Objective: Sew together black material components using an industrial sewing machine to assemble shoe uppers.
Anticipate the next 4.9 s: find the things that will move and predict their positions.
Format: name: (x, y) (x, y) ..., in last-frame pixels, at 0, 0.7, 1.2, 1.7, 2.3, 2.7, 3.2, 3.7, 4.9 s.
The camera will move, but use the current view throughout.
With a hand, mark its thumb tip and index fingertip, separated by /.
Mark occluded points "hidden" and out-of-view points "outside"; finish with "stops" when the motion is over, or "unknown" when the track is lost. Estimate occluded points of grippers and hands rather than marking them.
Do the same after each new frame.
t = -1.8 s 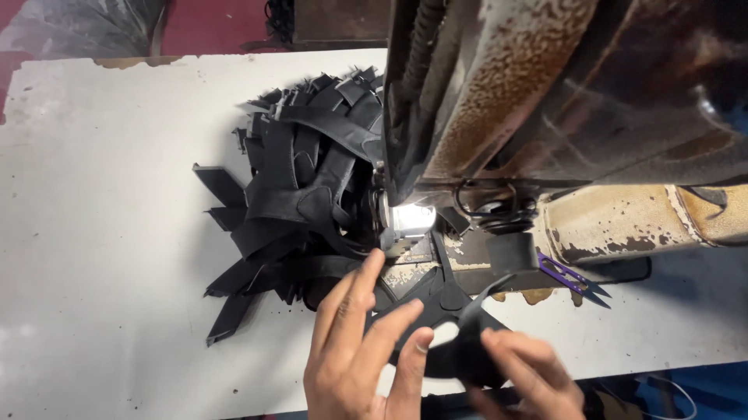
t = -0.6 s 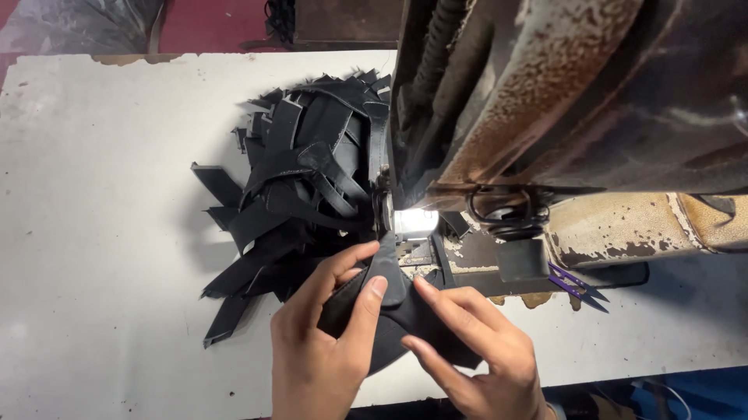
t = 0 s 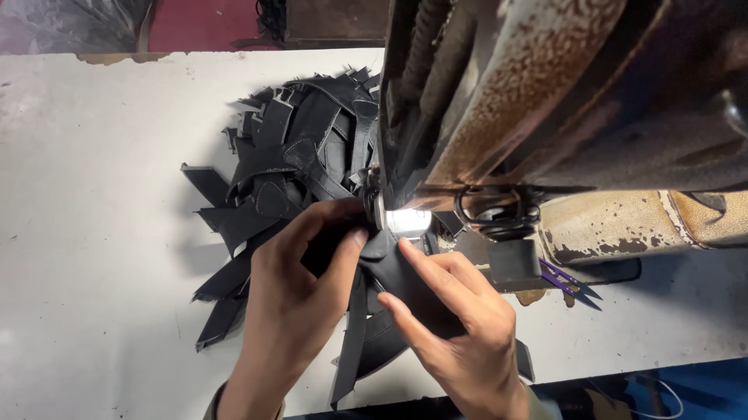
black Y-shaped shoe upper piece: (392, 264) (393, 226) (362, 257) (375, 235) (327, 184) (349, 145) (349, 110) (277, 141) (277, 141)
black Y-shaped shoe upper piece: (376, 336) (376, 336) (376, 336) (376, 336) (376, 336) (443, 295) (446, 343) (385, 349) (392, 263)
left hand: (357, 243)/(367, 215) (355, 231)/(367, 211) (346, 231)/(348, 211) (348, 232)/(367, 215) (381, 268)/(367, 226) (381, 247)/(369, 220) (429, 325)/(416, 293) (376, 256)/(370, 205) (356, 248)/(369, 218)
right hand: (387, 303)/(400, 245) (411, 250)/(421, 209) (400, 296)/(390, 244) (414, 267)/(405, 217) (446, 224)/(441, 224) (451, 325)/(453, 279) (450, 374)/(463, 327) (385, 392)/(404, 327) (387, 310)/(406, 251)

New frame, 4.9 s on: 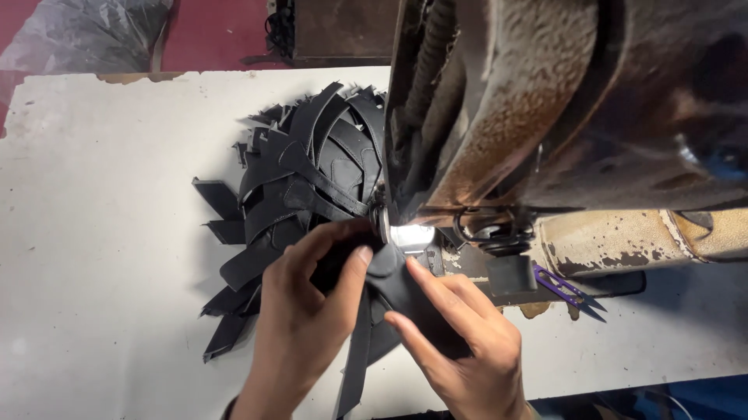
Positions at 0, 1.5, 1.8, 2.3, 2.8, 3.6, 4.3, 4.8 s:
black Y-shaped shoe upper piece: (395, 278) (389, 265) (386, 241) (336, 223) (345, 174) (327, 125) hidden hidden
black Y-shaped shoe upper piece: (381, 338) (381, 338) (381, 338) (381, 338) (448, 299) (400, 384) (385, 310) (384, 273)
left hand: (361, 261)/(374, 233) (349, 249)/(367, 230) (345, 253)/(364, 229) (379, 278)/(362, 235) (389, 290)/(369, 253) (383, 298)/(377, 247) (364, 308)/(363, 269) (350, 261)/(360, 231)
right hand: (391, 322)/(409, 265) (392, 301)/(403, 246) (403, 270)/(410, 228) (443, 239)/(437, 227) (468, 339)/(463, 286) (383, 411)/(403, 363) (396, 355)/(406, 294) (381, 311)/(395, 257)

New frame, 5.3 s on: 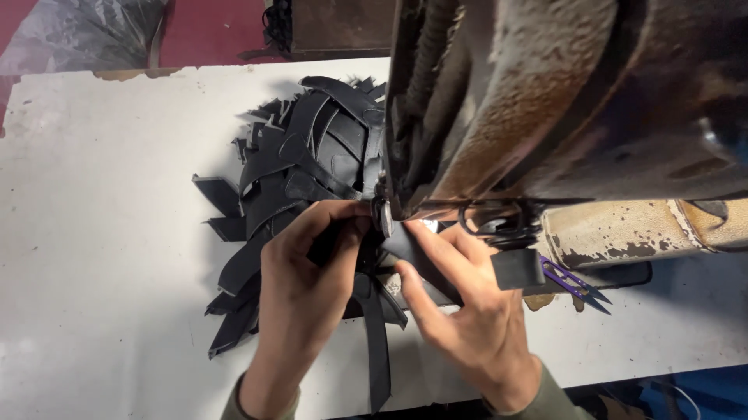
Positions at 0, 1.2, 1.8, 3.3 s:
black Y-shaped shoe upper piece: (403, 247) (405, 239) (361, 195) (376, 136)
pile of black shoe uppers: (298, 184) (298, 184) (298, 184) (292, 205)
left hand: (353, 246)/(371, 217) (355, 247)/(376, 223) (385, 266)/(374, 228) (342, 264)/(327, 244)
right hand: (404, 276)/(412, 223) (425, 271)/(421, 224) (432, 230)/(426, 218) (480, 352)/(473, 312)

